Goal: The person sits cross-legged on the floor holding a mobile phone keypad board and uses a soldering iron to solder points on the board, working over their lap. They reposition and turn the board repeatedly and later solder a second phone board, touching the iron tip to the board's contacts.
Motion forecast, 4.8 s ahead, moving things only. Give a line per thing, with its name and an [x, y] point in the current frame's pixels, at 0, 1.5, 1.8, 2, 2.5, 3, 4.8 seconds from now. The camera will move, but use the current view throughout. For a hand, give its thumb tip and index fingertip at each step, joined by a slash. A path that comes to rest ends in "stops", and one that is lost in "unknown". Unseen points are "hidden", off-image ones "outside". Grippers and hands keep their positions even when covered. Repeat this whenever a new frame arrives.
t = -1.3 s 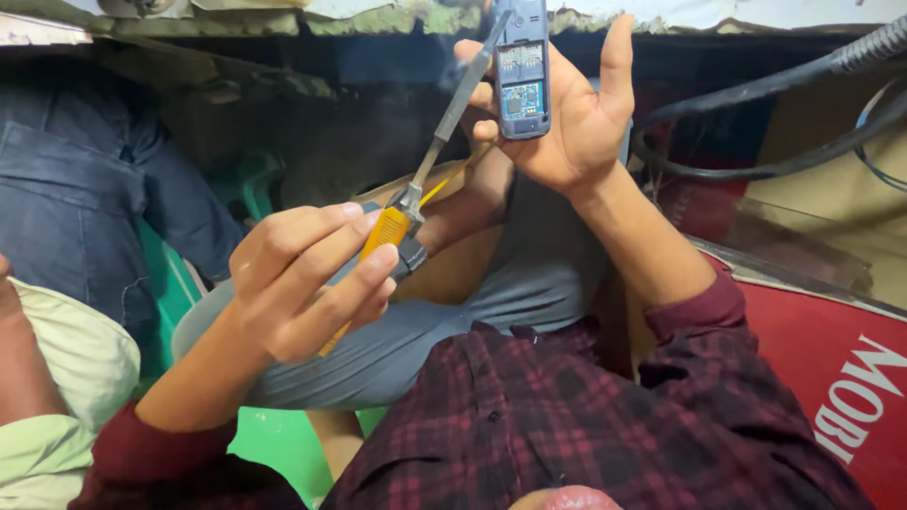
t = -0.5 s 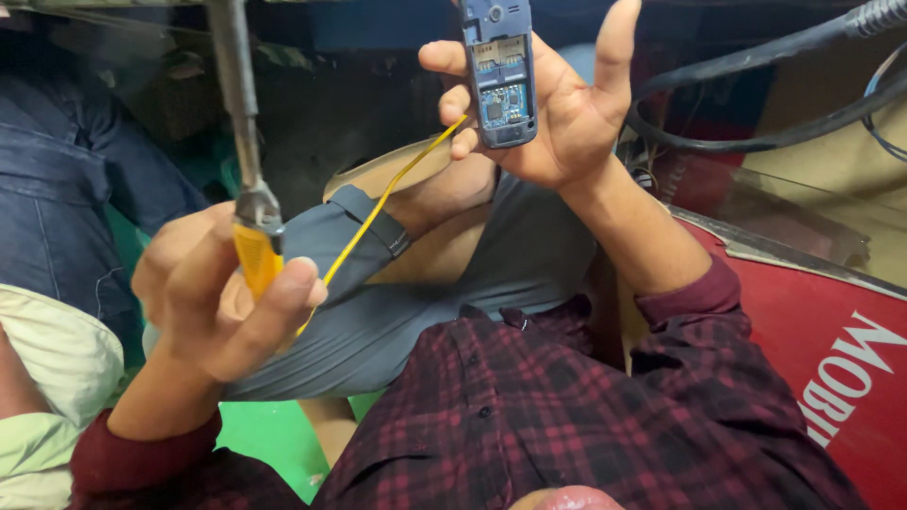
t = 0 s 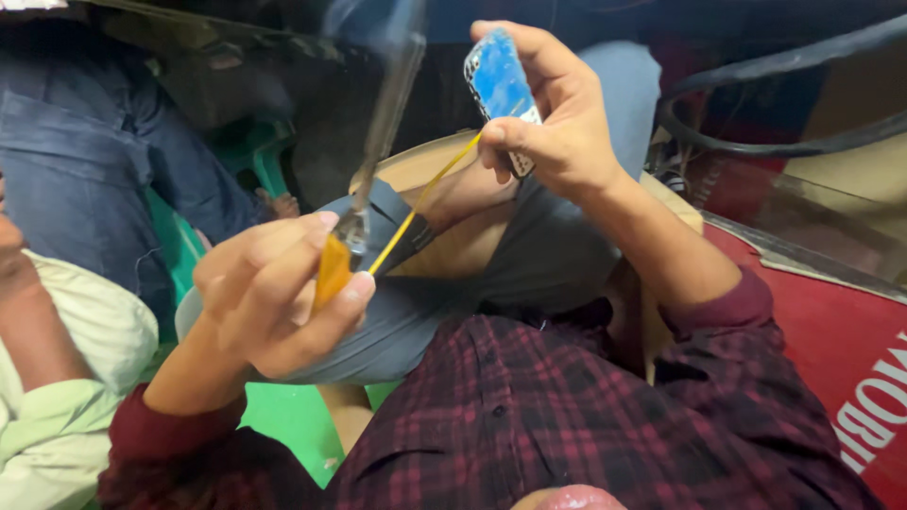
yellow soldering iron: [339, 255] [356, 231] [386, 236] [394, 237] [405, 229] [340, 224] [352, 122]
blue phone board with white keypad: [505, 96] [508, 109] [513, 148] [513, 151] [512, 153] [508, 149] hidden
left hand: [362, 267]/[365, 275] [318, 258]/[326, 218] [338, 271]/[353, 229] [351, 272]/[367, 234] [377, 261]/[378, 222] [332, 269]/[328, 220] [389, 200]/[381, 177]
right hand: [491, 133]/[491, 36] [626, 35]/[469, 55] [589, 49]/[453, 126] [587, 65]/[454, 132] [569, 70]/[447, 137] [557, 62]/[455, 124] [458, 98]/[438, 65]

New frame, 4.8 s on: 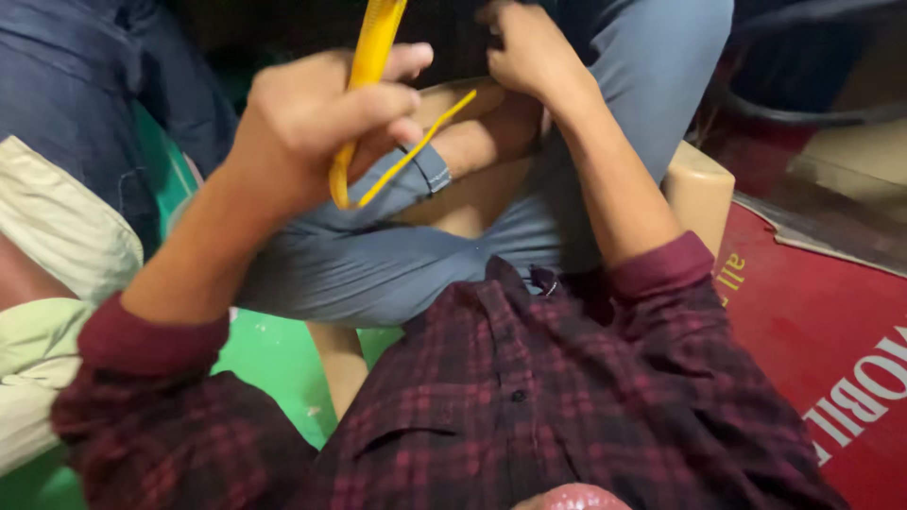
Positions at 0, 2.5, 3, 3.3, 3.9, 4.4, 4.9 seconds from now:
yellow soldering iron: [380, 25] [305, 151] [306, 121] [372, 123] [309, 77] outside outside
blue phone board with white keypad: hidden hidden [452, 108] [475, 211] [483, 142] [564, 64] [573, 50]
left hand: [410, 131]/[407, 98] [374, 244]/[339, 216] [377, 213]/[373, 198] [432, 246]/[420, 221] [441, 200]/[400, 177] outside outside

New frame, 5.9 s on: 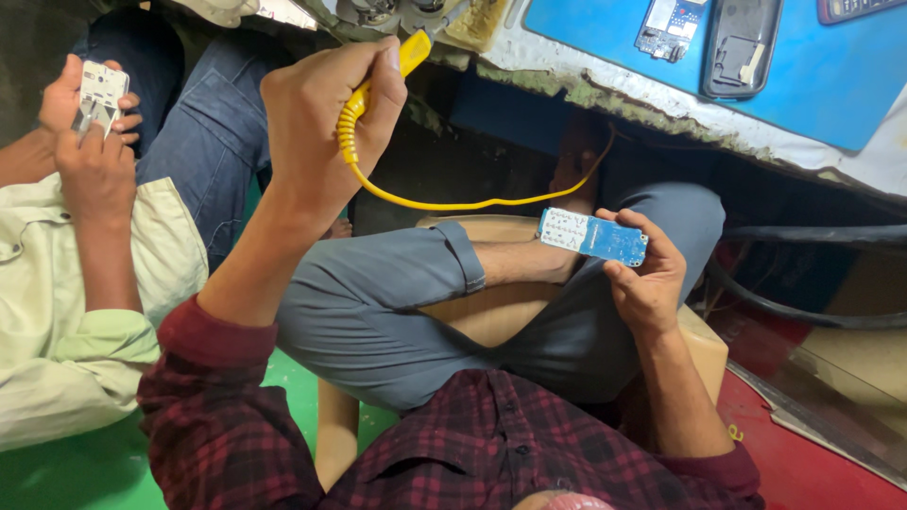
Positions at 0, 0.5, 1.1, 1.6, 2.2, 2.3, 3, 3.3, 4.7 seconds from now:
yellow soldering iron: [414, 51] [351, 116] [359, 141] [396, 185] [470, 209] [474, 206] [483, 212] stops
blue phone board with white keypad: [594, 237] [594, 238] [592, 238] [605, 214] [588, 189] [585, 192] [574, 199] stops
left hand: [391, 53]/[391, 52] [291, 135]/[334, 124] [303, 153]/[344, 153] [325, 246]/[354, 190] [426, 220]/[451, 190] [435, 215]/[456, 188] [449, 219]/[467, 193] stops
right hand: [604, 261]/[624, 204] [605, 261]/[625, 205] [602, 260]/[624, 205] [615, 239]/[644, 176] [610, 220]/[621, 158] [609, 222]/[617, 162] [596, 230]/[605, 171] stops

